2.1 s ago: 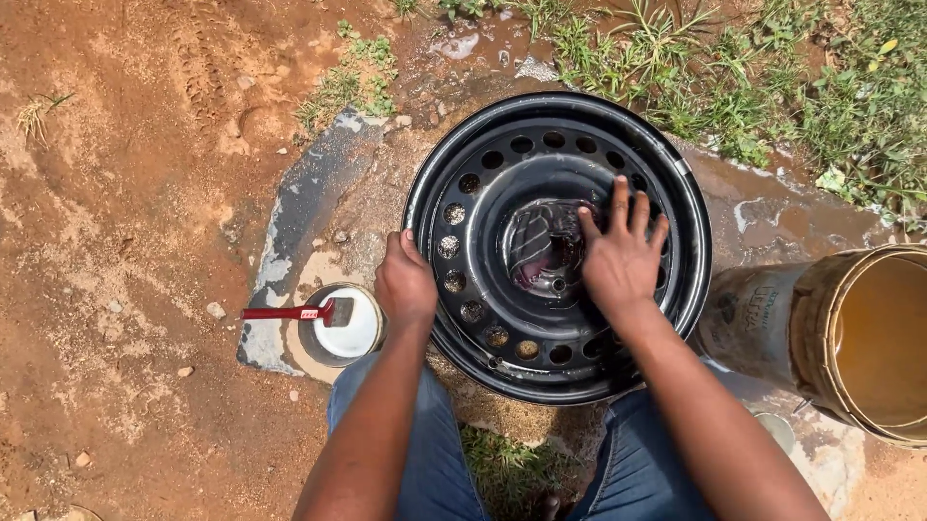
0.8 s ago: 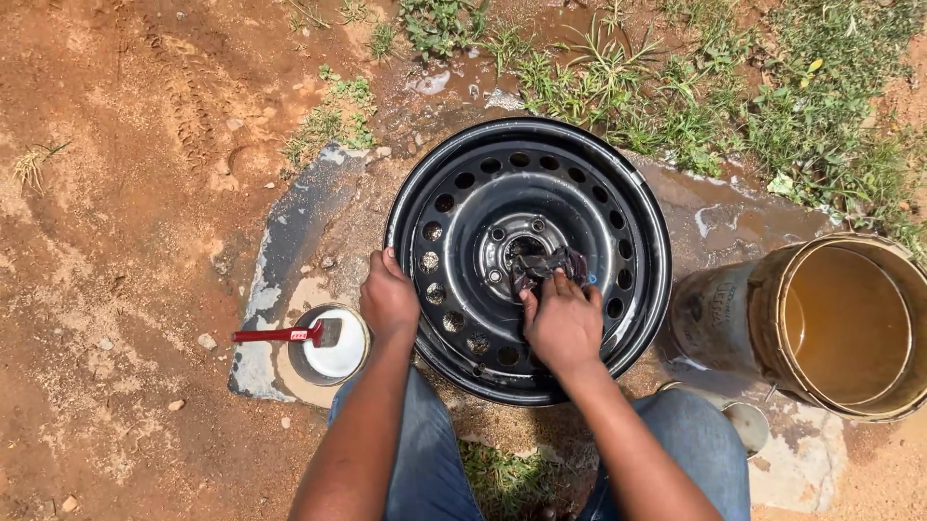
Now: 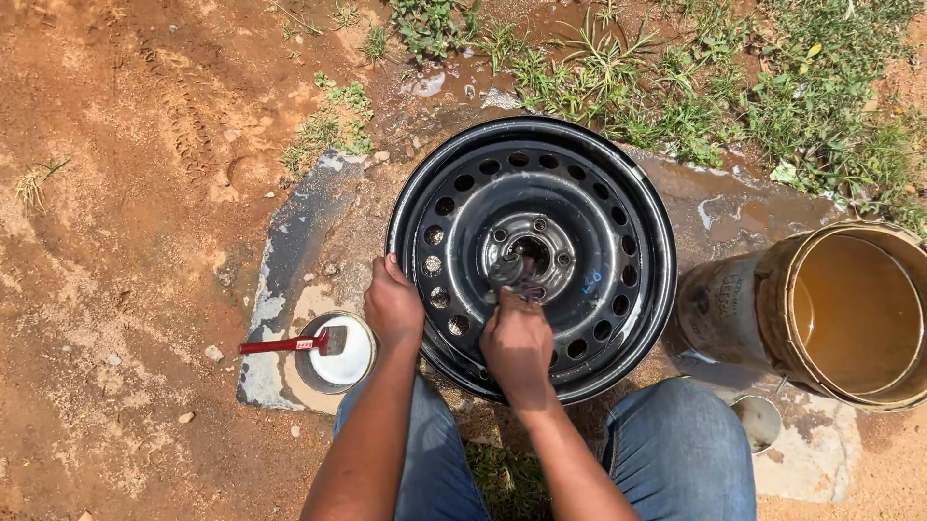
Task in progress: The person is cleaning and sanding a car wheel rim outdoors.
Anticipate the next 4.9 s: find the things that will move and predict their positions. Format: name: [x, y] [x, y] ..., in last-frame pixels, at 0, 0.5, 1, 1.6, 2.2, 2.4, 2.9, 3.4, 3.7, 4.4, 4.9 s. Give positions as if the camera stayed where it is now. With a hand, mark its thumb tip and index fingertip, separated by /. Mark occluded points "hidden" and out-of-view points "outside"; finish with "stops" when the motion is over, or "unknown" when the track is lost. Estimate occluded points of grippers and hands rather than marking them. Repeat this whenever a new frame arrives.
dark purple sandpaper piece: [513, 276] [584, 273] [566, 224] [555, 225] [509, 208] [504, 219] [505, 274] [539, 164] [503, 163] [557, 159] [593, 156]
left hand: [390, 254]/[390, 263] [389, 254]/[390, 263] [393, 250]/[394, 260] [390, 253]/[392, 262] [393, 254]/[399, 265] [394, 254]/[394, 261] [397, 254]/[399, 262] [399, 257]/[399, 262] [400, 255]/[405, 266] [406, 255]/[410, 266] [403, 246]/[406, 255]
right hand: [506, 309]/[509, 286] [556, 299]/[593, 265] [531, 262]/[549, 221] [527, 255]/[545, 214] [509, 249]/[505, 213] [514, 257]/[498, 229] [527, 311]/[501, 277] [471, 225]/[510, 173] [480, 225]/[502, 170] [437, 223]/[440, 193] [571, 168]/[594, 140]

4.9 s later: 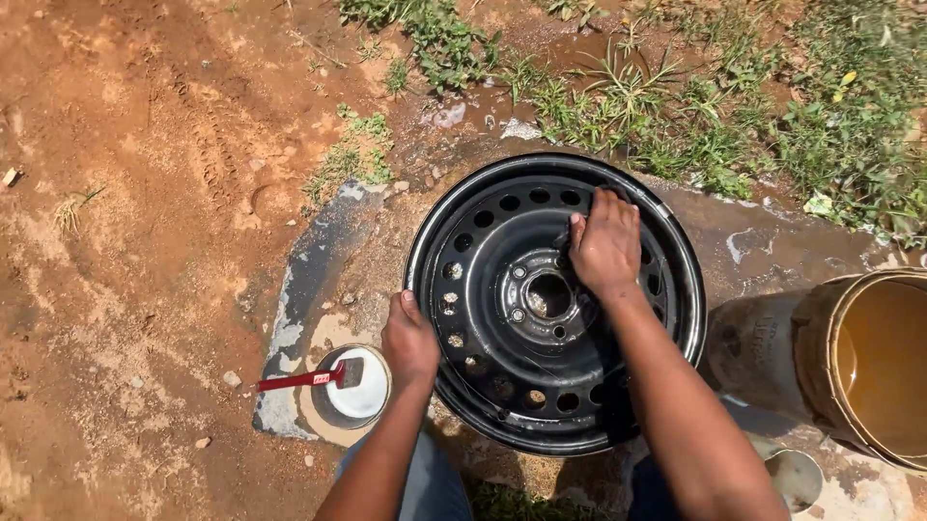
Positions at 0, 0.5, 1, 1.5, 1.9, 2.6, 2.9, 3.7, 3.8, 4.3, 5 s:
dark purple sandpaper piece: [597, 207] [458, 358] [619, 286] [529, 248] [453, 216] [509, 185] [440, 236] [459, 400] [467, 399] [691, 359] [705, 227]
right hand: [575, 218]/[598, 191] [477, 408]/[450, 374] [612, 239]/[621, 207] [424, 335]/[413, 304] [443, 239]/[444, 206] [490, 198]/[499, 183] [415, 254]/[429, 221] [461, 459]/[464, 432] [454, 456]/[448, 422] [710, 417]/[684, 372] [729, 295]/[699, 265]

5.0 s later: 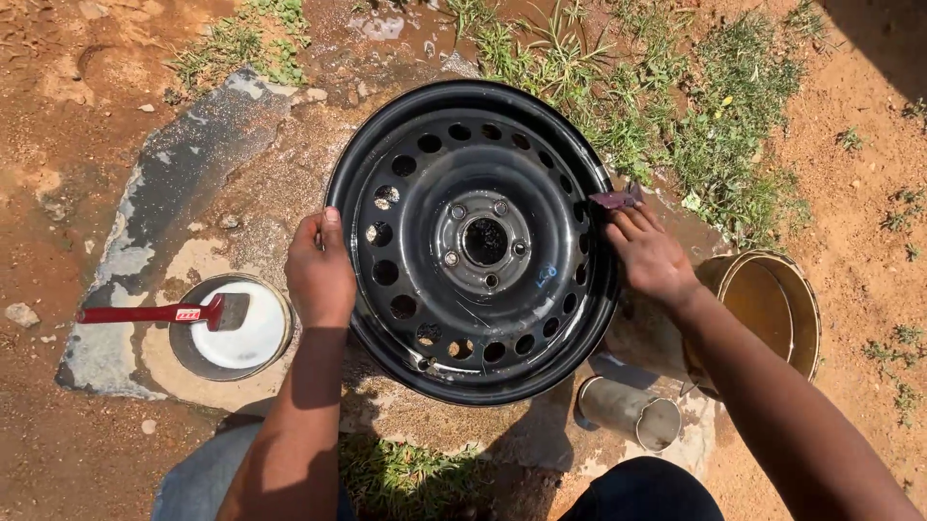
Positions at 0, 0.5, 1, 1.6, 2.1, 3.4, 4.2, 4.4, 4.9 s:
dark purple sandpaper piece: [616, 200] [609, 272] [601, 262] [564, 127] [447, 87] hidden [548, 205] [537, 214] [510, 235]
left hand: [332, 213]/[337, 227] [332, 212]/[334, 226] [330, 213]/[322, 212] [328, 208]/[325, 212] [321, 211]/[322, 212] [313, 211]/[316, 216] [314, 221]/[317, 234] [321, 223]/[327, 245] [327, 231]/[329, 245]
right hand: [623, 259]/[603, 232] [603, 306]/[599, 270] [598, 302]/[592, 270] [578, 181]/[561, 152] [489, 151]/[457, 101] [525, 289]/[583, 273] [530, 236]/[554, 193] [460, 156]/[476, 127] [514, 203]/[530, 173]

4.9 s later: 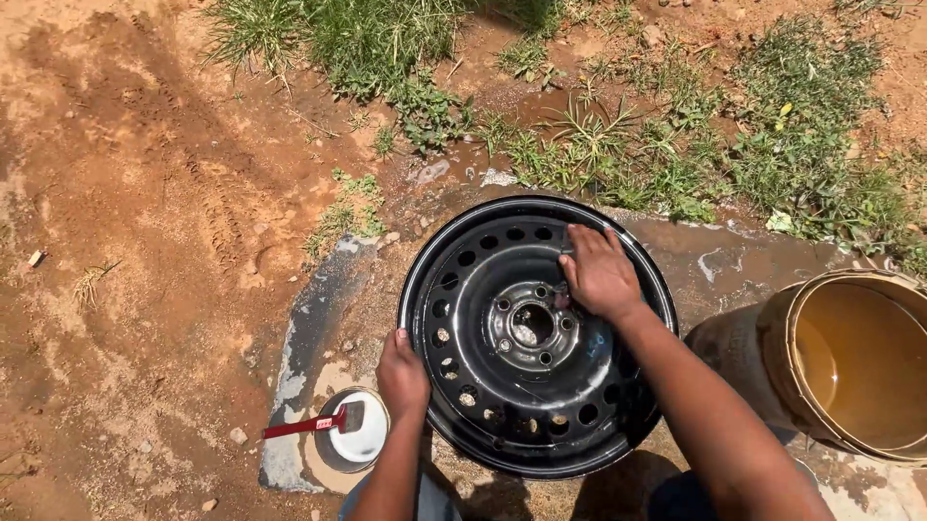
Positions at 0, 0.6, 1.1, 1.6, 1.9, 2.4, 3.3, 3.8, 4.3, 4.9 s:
dark purple sandpaper piece: [565, 294] [445, 316] [464, 322] [484, 328] [495, 332] [490, 296] [492, 363] [589, 429] [551, 421] [584, 447]
left hand: [400, 331]/[410, 339] [396, 331]/[408, 336] [395, 326]/[406, 334] [397, 321]/[404, 326] [395, 325]/[405, 333] [392, 327]/[403, 339] [409, 343]/[415, 350] [400, 337]/[412, 341] outside/[454, 503] outside
right hand: [559, 265]/[571, 232] [440, 390]/[433, 344] [465, 252]/[475, 221] [472, 374]/[494, 324] [468, 381]/[492, 329] [473, 352]/[486, 305] [489, 395]/[502, 370] [584, 450]/[595, 432] [544, 449]/[560, 446] [564, 471]/[575, 453]

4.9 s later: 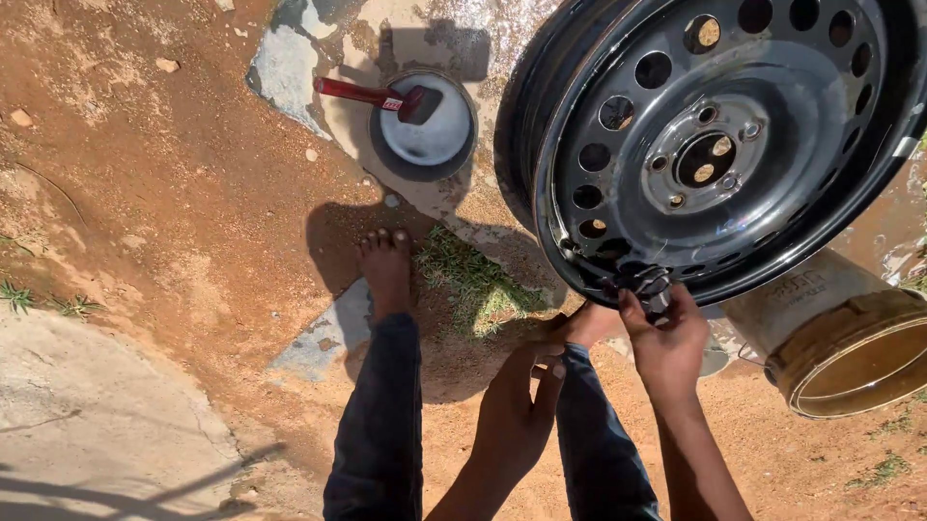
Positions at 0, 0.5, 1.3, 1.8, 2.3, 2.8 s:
dark purple sandpaper piece: [646, 287] [557, 248] [540, 358] [530, 422] [521, 447] [524, 449]
left hand: [558, 364]/[553, 347] [544, 356]/[545, 345] [577, 365]/[578, 365] [591, 409]/[583, 387] [586, 434]/[578, 403] [589, 440]/[577, 409]
right hand: [614, 293]/[624, 282] [560, 253]/[581, 223] [591, 335]/[578, 301] [615, 268]/[621, 249] [632, 262]/[636, 253] [621, 141]/[653, 92]

